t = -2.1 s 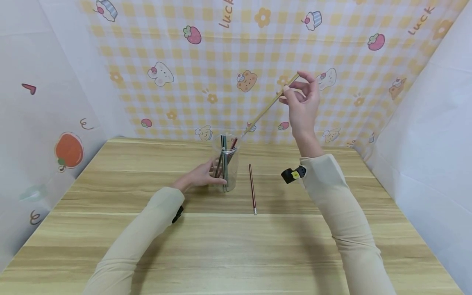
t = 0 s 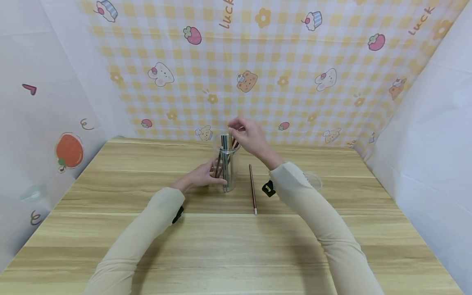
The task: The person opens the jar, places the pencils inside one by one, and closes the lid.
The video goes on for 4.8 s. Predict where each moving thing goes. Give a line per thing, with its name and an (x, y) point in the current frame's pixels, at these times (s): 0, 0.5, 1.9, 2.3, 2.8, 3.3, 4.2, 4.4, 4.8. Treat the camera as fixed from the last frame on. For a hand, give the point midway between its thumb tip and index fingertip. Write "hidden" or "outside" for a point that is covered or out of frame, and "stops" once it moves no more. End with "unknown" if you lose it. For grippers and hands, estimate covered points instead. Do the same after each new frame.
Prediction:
red pencil: (253, 188) (253, 188) (253, 188) (253, 189) (259, 190) (260, 173) (271, 128) (275, 118) (276, 108)
right hand: (226, 127) (226, 133) (248, 161) (248, 171) (249, 172) (254, 150) (276, 110) (285, 97) (293, 82)

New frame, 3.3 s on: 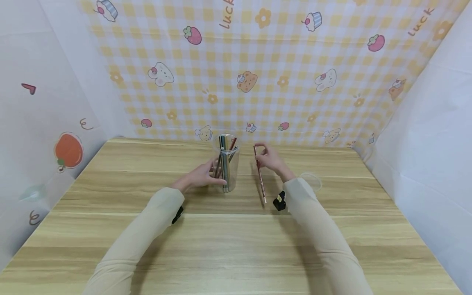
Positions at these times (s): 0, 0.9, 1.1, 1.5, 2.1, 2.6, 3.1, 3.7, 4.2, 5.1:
red pencil: (260, 174) (270, 129) (275, 118) (276, 108) (253, 114) (231, 141) (227, 155) (226, 160) (221, 161) (221, 161)
right hand: (253, 150) (276, 110) (285, 97) (293, 83) (266, 87) (234, 111) (227, 127) (224, 133) (222, 135) (259, 128)

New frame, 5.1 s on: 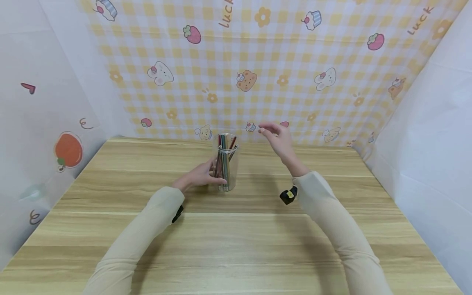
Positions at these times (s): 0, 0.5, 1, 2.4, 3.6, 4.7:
clear plastic jar lid: (310, 180) (310, 180) (310, 180) (310, 180) (306, 170) (296, 163)
right hand: (259, 127) (281, 137) (298, 153) (311, 182) (305, 169) (295, 160)

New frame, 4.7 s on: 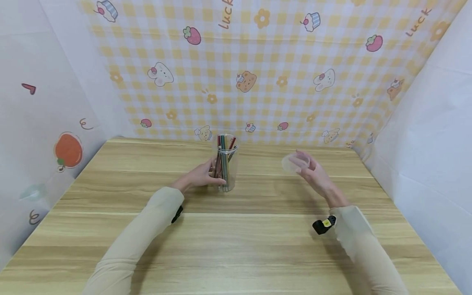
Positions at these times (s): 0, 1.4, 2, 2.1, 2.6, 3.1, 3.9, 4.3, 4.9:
clear plastic jar lid: (295, 163) (238, 136) (228, 140) (227, 140) stops
right hand: (295, 160) (229, 136) (218, 140) (216, 141) (214, 142) (213, 141) (210, 140) (213, 140) (214, 142)

